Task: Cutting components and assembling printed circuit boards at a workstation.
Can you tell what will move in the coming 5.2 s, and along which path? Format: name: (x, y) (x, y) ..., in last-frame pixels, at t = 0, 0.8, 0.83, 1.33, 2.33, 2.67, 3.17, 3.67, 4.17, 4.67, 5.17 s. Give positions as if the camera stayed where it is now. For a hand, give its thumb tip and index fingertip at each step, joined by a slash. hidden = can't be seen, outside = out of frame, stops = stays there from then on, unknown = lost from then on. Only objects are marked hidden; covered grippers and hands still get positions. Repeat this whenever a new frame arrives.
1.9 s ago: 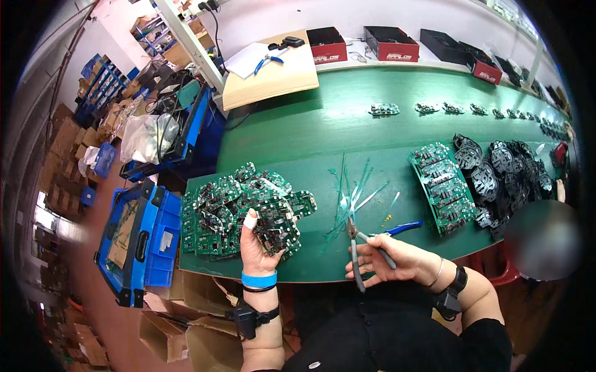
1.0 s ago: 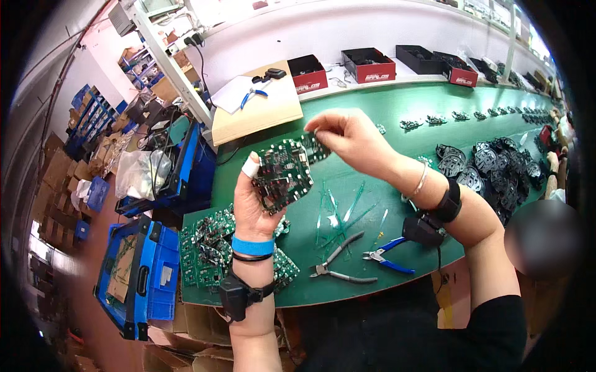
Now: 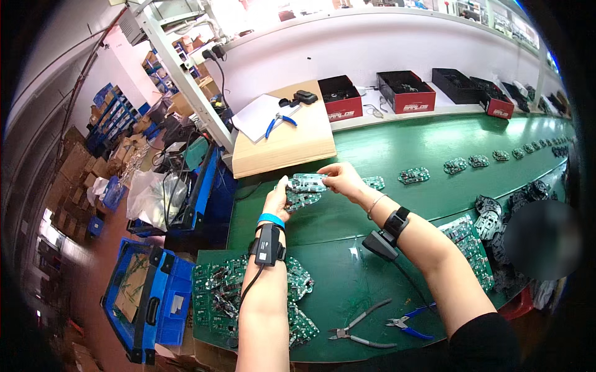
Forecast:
blue-handled flush cutters: (407, 324) (407, 324) (407, 324) (407, 324) (407, 324) (407, 324) (407, 324) (407, 324) (407, 324) (409, 326) (385, 325)
small green circuit board: (308, 182) (346, 193) stops
small green circuit board: (302, 199) (294, 208) (294, 208) (285, 201) (302, 210) stops
small green circuit board: hidden (256, 199) (255, 200) (251, 210) (263, 226) stops
green multi-board circuit panel: (468, 249) (468, 249) (468, 249) (468, 249) (468, 249) (468, 249) (479, 228) (386, 295) (281, 332) (337, 324) (349, 321)
left hand: (287, 175)/(291, 181) (256, 196)/(256, 196) (253, 198)/(253, 197) (238, 212)/(238, 212) (283, 184)/(284, 178) (373, 307)/(381, 275) (400, 347)/(413, 323) (361, 309)/(381, 281) (238, 338)/(263, 315) (302, 323)/(336, 307) (320, 315)/(351, 302)
right hand: (323, 181)/(318, 175) (304, 218)/(300, 202) (304, 216)/(299, 201) (292, 204)/(288, 197) (383, 179)/(370, 155) (454, 292)/(460, 242) (495, 250)/(491, 226) (432, 312)/(423, 282) (376, 346)/(367, 303) (422, 334)/(420, 307) (395, 333)/(392, 306)

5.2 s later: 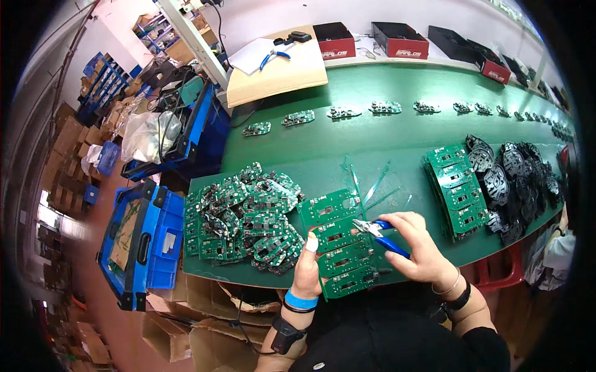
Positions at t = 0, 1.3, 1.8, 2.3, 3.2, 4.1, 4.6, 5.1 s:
green multi-board circuit panel: (341, 244) (347, 253) (346, 253) (346, 254) (345, 256) (345, 255) (344, 256) (331, 256)
left hand: (311, 231)/(343, 221) (325, 244)/(340, 227) (326, 244)/(341, 228) (324, 245)/(340, 229) (323, 246)/(338, 228) (323, 247)/(338, 233) (315, 245)/(333, 231) (296, 237)/(333, 222)
right hand: (390, 253)/(385, 220) (382, 244)/(385, 210) (383, 242)/(385, 205) (383, 242)/(386, 206) (381, 247)/(384, 208) (382, 246)/(384, 209) (386, 239)/(390, 209) (384, 251)/(391, 222)

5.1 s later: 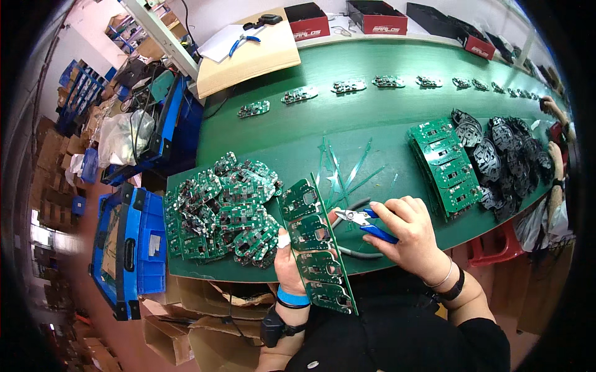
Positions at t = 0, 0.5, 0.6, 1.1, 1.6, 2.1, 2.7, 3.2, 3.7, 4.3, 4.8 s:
blue-handled flush cutters: (367, 221) (380, 228) (368, 233) (359, 229) (357, 230) (384, 213) (385, 212) (367, 239) (365, 238) (386, 215) (373, 213)
green multi-board circuit panel: (317, 246) (321, 229) (324, 229) (327, 228) (325, 229) (319, 235) (319, 230) (322, 211) (322, 210) (321, 225) (319, 233)
left hand: (277, 228)/(315, 209) (283, 223)/(305, 204) (290, 221)/(307, 203) (296, 226)/(307, 210) (295, 227)/(305, 212) (280, 224)/(303, 207) (276, 218)/(304, 199) (281, 208)/(297, 190) (283, 207)/(298, 191) (281, 209)/(308, 193) (283, 212)/(316, 193)
right hand: (373, 237)/(377, 205) (384, 243)/(389, 203) (377, 247)/(379, 208) (371, 246)/(371, 203) (370, 244)/(368, 206) (385, 232)/(391, 200) (387, 232)/(395, 194) (378, 253)/(376, 215) (378, 253)/(375, 216) (389, 234)/(394, 198) (381, 230)/(385, 195)

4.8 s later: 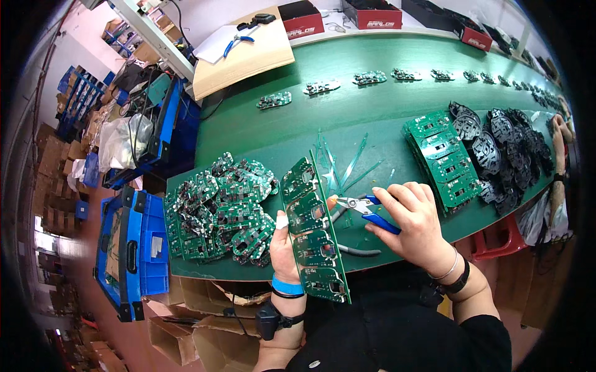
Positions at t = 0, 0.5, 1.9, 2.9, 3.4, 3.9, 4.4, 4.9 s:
gray-handled cutting pliers: (346, 237) (346, 237) (346, 237) (346, 237) (346, 237) (346, 237) (346, 237) (332, 245)
blue-handled flush cutters: (368, 209) (371, 242) (357, 248) (375, 209) (395, 216) (403, 231) stops
green multi-board circuit panel: (315, 231) (308, 202) (303, 201) (321, 227) (320, 234) (305, 234) (276, 226) (274, 214)
left hand: (278, 210)/(311, 190) (261, 194)/(285, 176) (259, 192)/(280, 174) (284, 207)/(316, 187) (286, 211)/(323, 198) (262, 215)/(300, 200) (222, 220)/(244, 197) (230, 210)/(240, 189)
right hand: (377, 226)/(380, 191) (387, 254)/(383, 216) (380, 258)/(371, 222) (379, 226)/(386, 194) (388, 231)/(388, 204) (359, 190)/(359, 188) (365, 174)/(367, 171) (361, 254)/(337, 214)

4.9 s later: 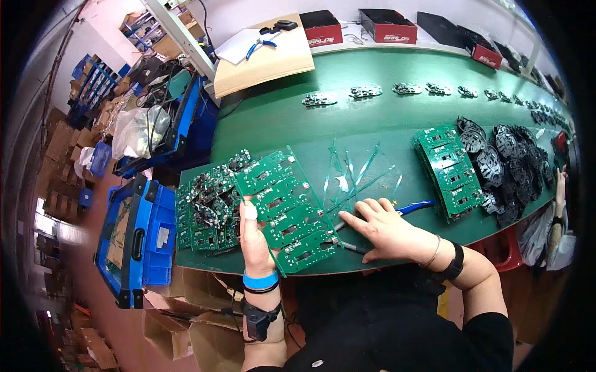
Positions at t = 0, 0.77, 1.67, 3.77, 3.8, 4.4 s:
gray-handled cutting pliers: (345, 238) (373, 208) (385, 192) (400, 162) (396, 160) (373, 172)
green multi-board circuit panel: (287, 211) (308, 195) (331, 203) (346, 184) (347, 184) (334, 175)
left hand: (246, 204)/(256, 185) (268, 183)/(276, 166) (293, 180)/(309, 168) (310, 164)/(329, 151) (313, 163)/(329, 150) (309, 173)/(328, 163)
right hand: (367, 256)/(346, 216) (382, 228)/(367, 218) (393, 213)/(374, 213) (378, 200)/(380, 168) (376, 198)/(378, 166) (364, 204)/(364, 161)

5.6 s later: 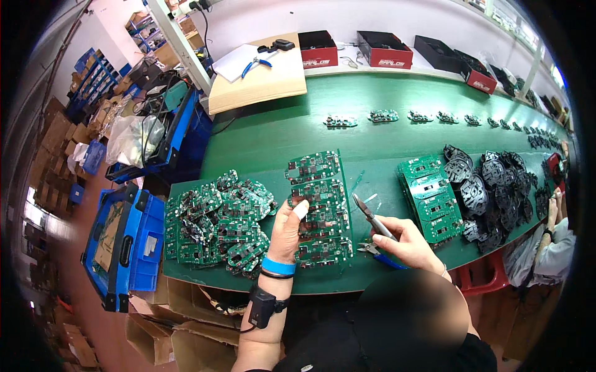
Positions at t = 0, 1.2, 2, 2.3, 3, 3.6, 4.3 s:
gray-handled cutting pliers: (374, 219) (371, 223) (372, 216) (373, 216) (379, 205) (365, 225) (352, 260)
green multi-board circuit panel: (319, 209) (318, 204) (313, 191) (314, 191) (300, 195) (304, 253) (258, 250)
left hand: (305, 203)/(312, 193) (301, 199)/(311, 190) (301, 178)/(301, 174) (303, 177)/(303, 172) (283, 180)/(294, 175) (291, 239)/(295, 233) (229, 238)/(254, 228)
right hand: (373, 240)/(368, 224) (381, 239)/(365, 234) (370, 233)/(370, 211) (372, 233)/(371, 214) (383, 216)/(371, 214) (366, 240)/(361, 232) (362, 250)/(346, 272)

